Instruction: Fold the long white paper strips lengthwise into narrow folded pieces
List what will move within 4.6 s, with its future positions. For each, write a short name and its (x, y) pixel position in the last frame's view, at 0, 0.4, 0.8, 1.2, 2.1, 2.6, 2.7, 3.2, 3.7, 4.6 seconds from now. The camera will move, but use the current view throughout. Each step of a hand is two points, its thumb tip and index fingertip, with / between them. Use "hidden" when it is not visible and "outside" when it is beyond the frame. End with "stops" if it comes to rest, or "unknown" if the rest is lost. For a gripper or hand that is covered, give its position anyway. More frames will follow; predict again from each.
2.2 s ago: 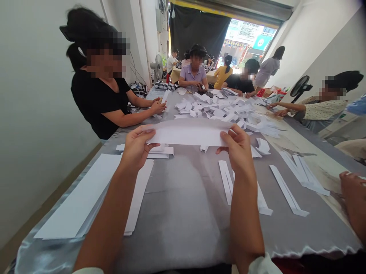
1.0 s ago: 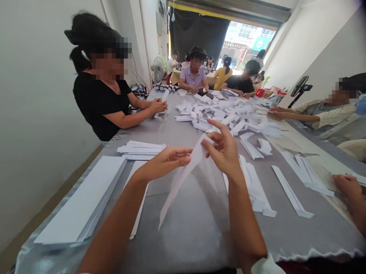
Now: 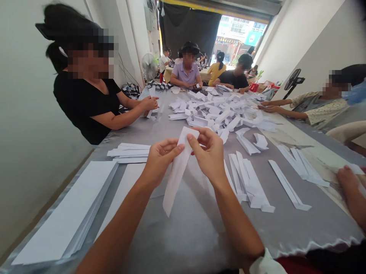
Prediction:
long white paper strip: (178, 167) (178, 172) (179, 178) (179, 179) (178, 181) (182, 186) (181, 189) (169, 208) (154, 119) (173, 118)
left hand: (186, 147)/(183, 143) (185, 149)/(179, 144) (187, 152)/(178, 140) (187, 152)/(178, 139) (180, 141)/(175, 144) (182, 143)/(175, 152) (181, 143)/(173, 154) (177, 143)/(171, 148) (178, 148)/(174, 152) (181, 152)/(175, 151)
right hand: (187, 133)/(189, 131) (186, 136)/(187, 133) (183, 139)/(184, 135) (182, 140)/(183, 135) (177, 146)/(178, 143) (184, 139)/(185, 149) (184, 138)/(184, 149) (184, 148)/(173, 146) (184, 146)/(181, 147) (178, 145)/(182, 155)

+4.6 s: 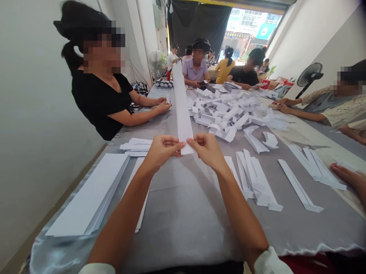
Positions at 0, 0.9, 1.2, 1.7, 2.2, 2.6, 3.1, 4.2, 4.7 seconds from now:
long white paper strip: (182, 113) (185, 113) (179, 116) (181, 118) (181, 119) (181, 122) (184, 121) (184, 134) (184, 139)
left hand: (190, 145)/(183, 145) (187, 139)/(182, 141) stops

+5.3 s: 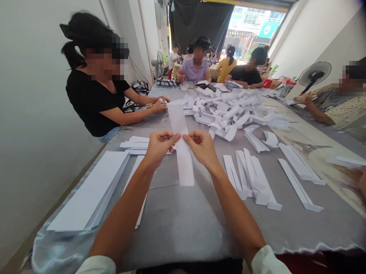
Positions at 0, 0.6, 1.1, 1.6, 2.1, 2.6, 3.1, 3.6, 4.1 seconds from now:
long white paper strip: (182, 142) (184, 146) (184, 151) (185, 155) (186, 157) (187, 158) (187, 164) (188, 166) (181, 166)

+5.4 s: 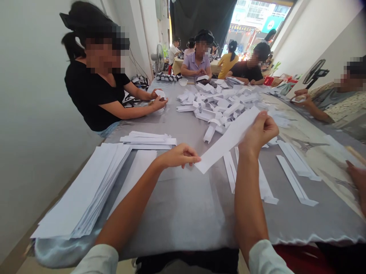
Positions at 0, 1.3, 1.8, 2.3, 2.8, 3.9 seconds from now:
long white paper strip: (228, 140) (191, 142) (186, 168) (175, 178) (177, 169) (188, 154)
left hand: (202, 161)/(198, 166) (180, 132)/(183, 130) (178, 134)/(183, 138) (174, 128)/(180, 140) (188, 130)/(183, 133) (182, 132)/(181, 127)

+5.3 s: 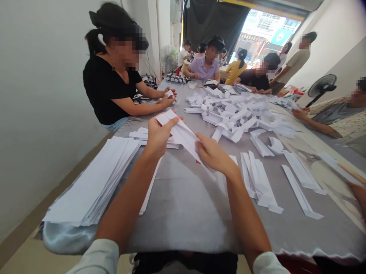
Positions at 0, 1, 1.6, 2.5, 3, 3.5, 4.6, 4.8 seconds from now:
long white paper strip: (188, 140) (195, 158) (195, 162) (193, 177) (190, 172) (191, 169) (187, 165) (190, 165)
left hand: (182, 117)/(176, 113) (194, 121)/(193, 127) (201, 132)/(197, 122) (204, 137)/(202, 131) (207, 141)/(204, 131) (206, 138)/(203, 132) (203, 133)/(199, 134) (204, 137)/(199, 135)
right hand: (197, 143)/(190, 142) (208, 133)/(204, 141) (197, 132)/(199, 144) (198, 134)/(198, 132) (199, 132)/(201, 134) (200, 131)/(203, 130) (202, 128)/(201, 136) (202, 129)/(202, 137)

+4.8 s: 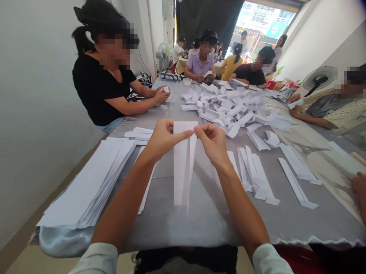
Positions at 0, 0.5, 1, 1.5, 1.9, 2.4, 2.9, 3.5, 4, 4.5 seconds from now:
long white paper strip: (184, 162) (185, 160) (187, 156) (186, 152) (185, 146) (183, 140) (170, 129) (185, 137) (183, 131) (185, 128)
left hand: (197, 133)/(193, 132) (196, 134)/(192, 130) (195, 136)/(192, 130) (196, 132)/(192, 126) (195, 134)/(192, 129) (187, 131)/(183, 130) (173, 120)/(167, 119) (195, 132)/(191, 129) (195, 131)/(190, 129) (196, 134)/(192, 130)
right hand: (194, 126)/(196, 134) (192, 127)/(193, 135) (191, 128)/(195, 138) (192, 127)/(196, 139) (192, 128)/(195, 139) (189, 147)/(189, 135) (194, 151)/(189, 144) (194, 130)/(195, 138) stops

